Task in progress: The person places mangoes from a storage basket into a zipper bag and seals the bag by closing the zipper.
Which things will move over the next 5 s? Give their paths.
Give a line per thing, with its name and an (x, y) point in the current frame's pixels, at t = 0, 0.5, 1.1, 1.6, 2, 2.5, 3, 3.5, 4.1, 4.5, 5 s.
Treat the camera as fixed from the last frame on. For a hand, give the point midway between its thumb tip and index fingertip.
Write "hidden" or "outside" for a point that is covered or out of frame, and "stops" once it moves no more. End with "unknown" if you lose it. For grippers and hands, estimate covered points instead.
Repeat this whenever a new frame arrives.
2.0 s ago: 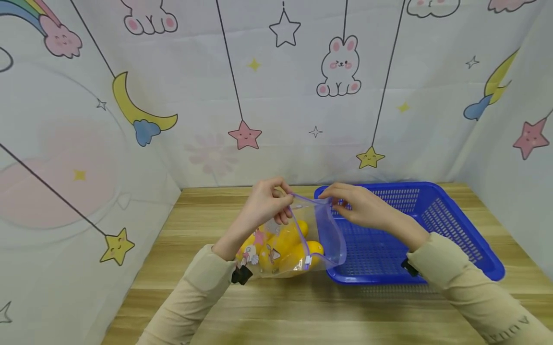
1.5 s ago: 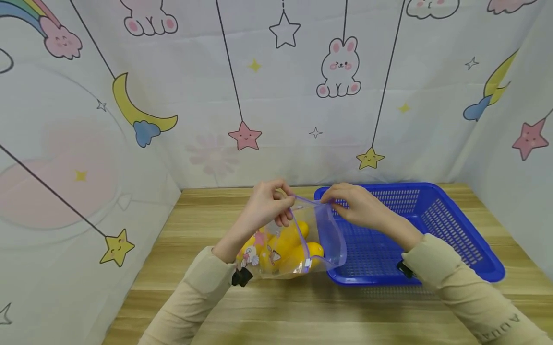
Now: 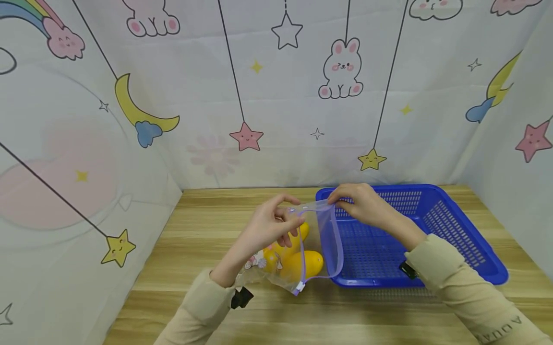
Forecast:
clear zipper bag of mangoes: (290, 249) (291, 249) (289, 247) (288, 247) (288, 246) (288, 246) (287, 241) (285, 238) (279, 232) (276, 232) (272, 231)
left hand: (299, 211) (295, 235) (295, 266) (301, 283) (296, 280) (291, 280) (283, 273) (267, 262) (239, 245) (227, 237) (216, 224)
right hand: (326, 204) (327, 203) (327, 203) (328, 201) (329, 202) (330, 200) (328, 196) (327, 191) stops

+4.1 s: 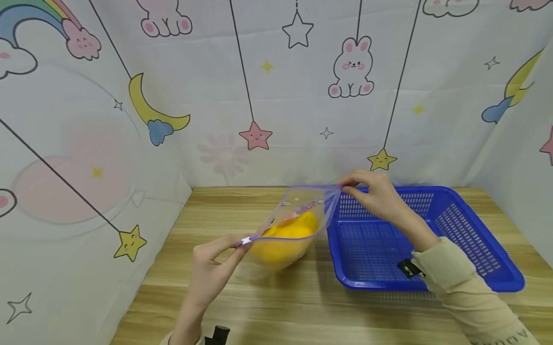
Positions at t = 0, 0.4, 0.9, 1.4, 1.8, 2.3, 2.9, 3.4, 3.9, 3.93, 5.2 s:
clear zipper bag of mangoes: (287, 231) (283, 231) (279, 230) (278, 231) (276, 229) (270, 233) stops
left hand: (247, 243) (235, 235) (224, 222) (217, 213) (214, 207) stops
right hand: (335, 188) (335, 187) (338, 187) (340, 189) (338, 189) (326, 195) (281, 197) (240, 205) (216, 206) (216, 206) (206, 206)

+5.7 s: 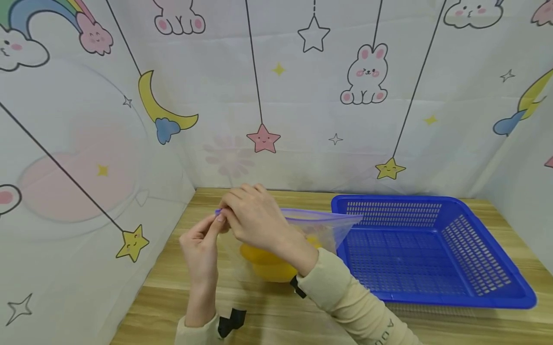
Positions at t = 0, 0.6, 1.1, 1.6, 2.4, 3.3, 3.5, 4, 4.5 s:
right hand: (220, 210) (224, 210) (230, 209) (233, 209) (237, 208) (243, 208) (245, 208) (248, 207) (252, 208)

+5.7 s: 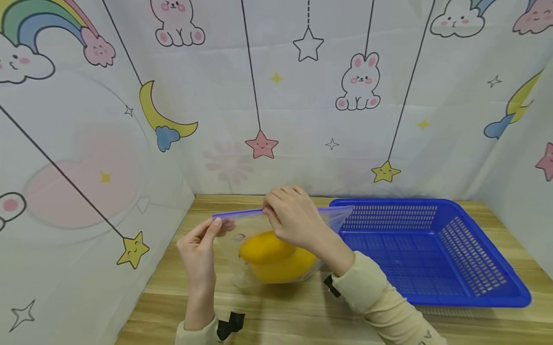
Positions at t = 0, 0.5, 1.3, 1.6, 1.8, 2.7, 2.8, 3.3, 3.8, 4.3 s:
right hand: (260, 210) (264, 209) (271, 207) (274, 207) (275, 207) (285, 205) (285, 205) (290, 205) (293, 205) (297, 204)

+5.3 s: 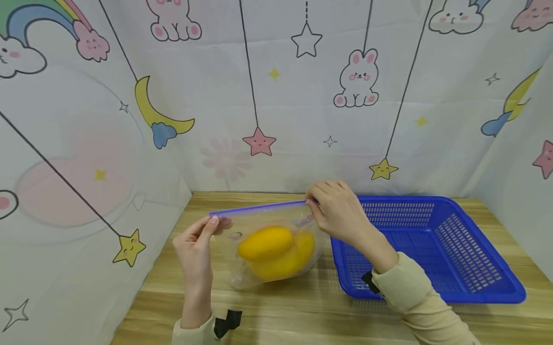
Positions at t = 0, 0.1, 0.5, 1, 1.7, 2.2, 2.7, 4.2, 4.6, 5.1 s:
right hand: (302, 202) (303, 202) (306, 201) (314, 201) (323, 201) (327, 201) (329, 200) (305, 208) (286, 209) (279, 215)

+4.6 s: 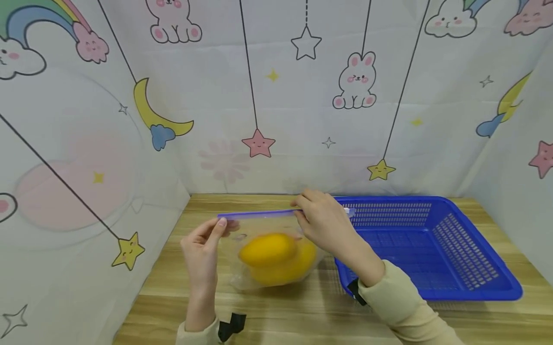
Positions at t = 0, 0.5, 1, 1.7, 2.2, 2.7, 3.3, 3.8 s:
clear zipper bag of mangoes: (278, 247) (280, 251) (279, 251) (280, 252) (279, 255) (280, 258) (283, 258) (285, 258)
left hand: (224, 217) (225, 218) (224, 218) (217, 222) (218, 226) (247, 236) (264, 242) (268, 246)
right hand: (288, 210) (281, 215) (279, 220) (276, 220) (280, 222) (281, 229) (285, 232) (287, 232)

